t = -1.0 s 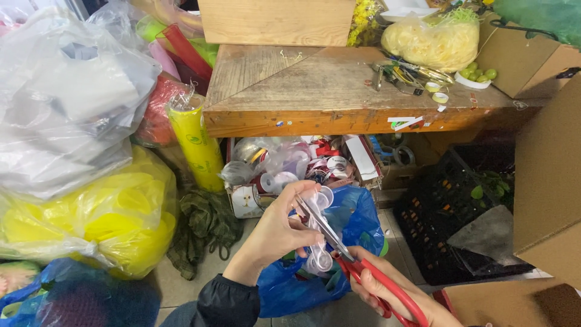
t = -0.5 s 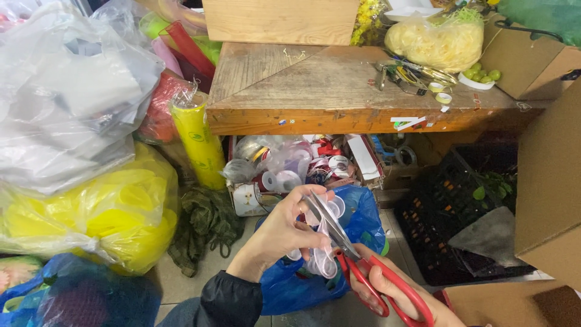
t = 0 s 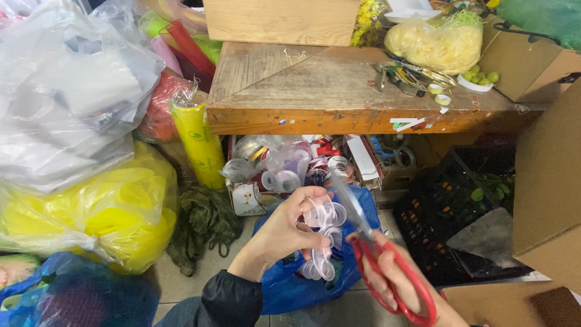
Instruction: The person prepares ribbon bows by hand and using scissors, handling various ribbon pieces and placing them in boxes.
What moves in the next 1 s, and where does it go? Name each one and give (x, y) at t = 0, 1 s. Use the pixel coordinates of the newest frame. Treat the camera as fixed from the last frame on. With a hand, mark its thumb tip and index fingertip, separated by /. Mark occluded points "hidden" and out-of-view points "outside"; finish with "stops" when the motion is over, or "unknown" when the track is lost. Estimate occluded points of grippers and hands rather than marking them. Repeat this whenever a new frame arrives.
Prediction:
red-handled scissors: (377, 254) (316, 92)
sheer pale pink wavy ribbon: (322, 236) (303, 216)
left hand: (328, 243)/(328, 198) (313, 221)/(296, 171)
right hand: (387, 251)/(345, 239) (311, 110)/(319, 123)

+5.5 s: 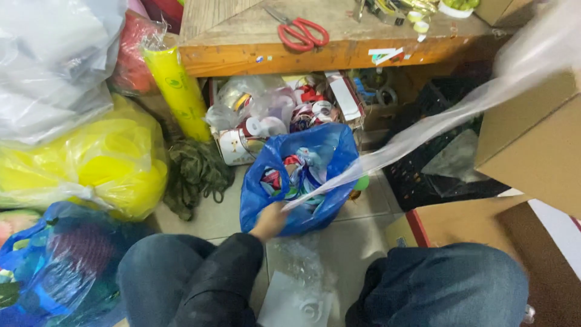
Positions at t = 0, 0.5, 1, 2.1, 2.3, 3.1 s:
sheer pale pink wavy ribbon: (436, 125) (393, 108) (323, 80) (323, 166) (303, 167) (325, 156)
left hand: (289, 211)/(288, 214) (367, 69)/(362, 9) (301, 146)/(293, 129) (320, 160)/(320, 161) (307, 145)/(306, 151) (319, 162)/(320, 164)

